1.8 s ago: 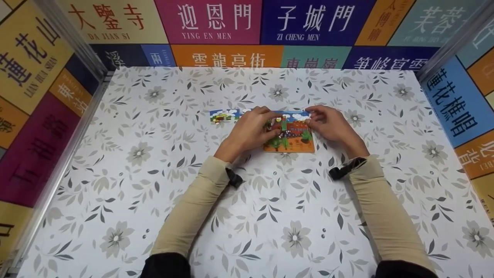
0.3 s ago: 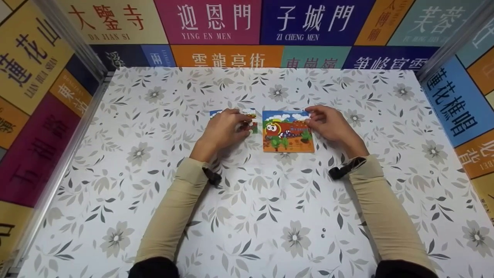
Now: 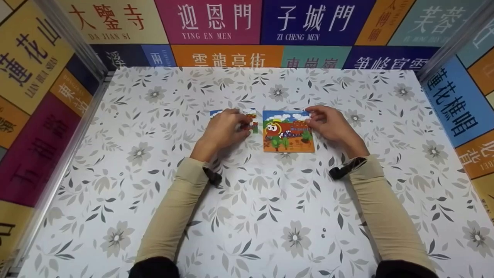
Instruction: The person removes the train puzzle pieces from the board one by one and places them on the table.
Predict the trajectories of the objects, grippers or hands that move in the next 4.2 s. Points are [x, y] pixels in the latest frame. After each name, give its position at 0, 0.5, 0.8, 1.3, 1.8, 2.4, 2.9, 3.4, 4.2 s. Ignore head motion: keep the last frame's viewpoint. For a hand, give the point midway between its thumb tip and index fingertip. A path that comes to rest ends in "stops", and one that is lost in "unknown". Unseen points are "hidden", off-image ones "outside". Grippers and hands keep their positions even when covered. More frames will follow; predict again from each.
left hand: [255, 124] [262, 125] [280, 130] [296, 129] [296, 127] [295, 123] [295, 124] [291, 123] [285, 115]

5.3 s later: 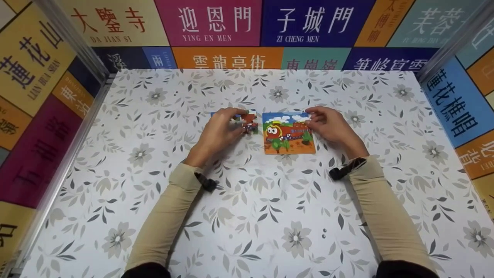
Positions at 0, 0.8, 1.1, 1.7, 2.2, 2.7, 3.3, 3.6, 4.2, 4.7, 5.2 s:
red and blue train body puzzle piece: [246, 126] [235, 128] stops
left hand: [251, 118] [237, 123] [237, 126] [238, 127] [239, 126] [272, 132] [281, 133] [282, 133] [282, 134] [281, 129] [281, 130]

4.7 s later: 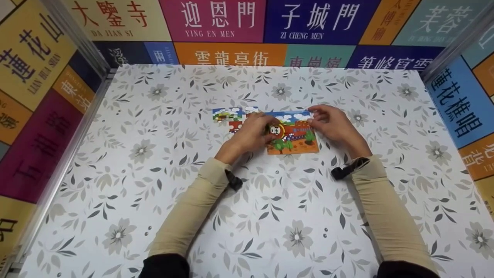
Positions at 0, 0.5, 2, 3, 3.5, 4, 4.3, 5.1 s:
train face puzzle piece: [275, 130] [275, 130] [242, 121] [221, 122] [219, 126] stops
left hand: [283, 127] [284, 128] [249, 118] [225, 120] [224, 124] [223, 126] [223, 125] [273, 131]

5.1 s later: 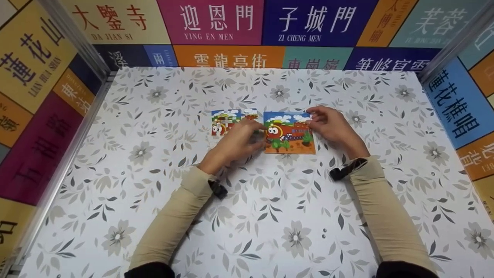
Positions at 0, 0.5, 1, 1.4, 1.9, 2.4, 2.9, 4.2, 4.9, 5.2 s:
orange corner puzzle piece with cactus and rock: [306, 144] [306, 144] [306, 144] [306, 144] [306, 144] [307, 142] [306, 140] [281, 135] [260, 136] [253, 138]
left hand: [272, 133] [301, 138] [310, 138] [310, 138] [310, 136] [309, 138] [311, 136] [286, 127] [264, 129] [257, 133]

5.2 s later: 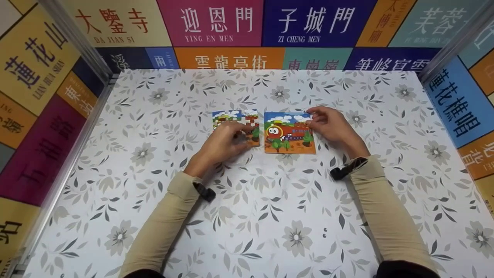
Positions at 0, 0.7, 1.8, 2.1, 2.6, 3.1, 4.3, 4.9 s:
orange edge puzzle piece with green plant: [290, 146] [290, 146] [290, 146] [290, 146] [290, 146] [290, 146] [289, 144] [280, 140]
left hand: [257, 133] [258, 140] [293, 137] [294, 137] [293, 138] [293, 138] [296, 140] [289, 133]

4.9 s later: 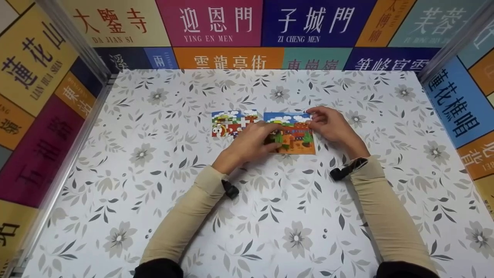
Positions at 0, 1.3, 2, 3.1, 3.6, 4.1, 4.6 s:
orange edge puzzle piece with green plant: [280, 141] [236, 139] [235, 145] hidden hidden [228, 141] [228, 141]
left hand: [288, 134] [241, 133] [239, 144] [266, 138] [282, 141] stops

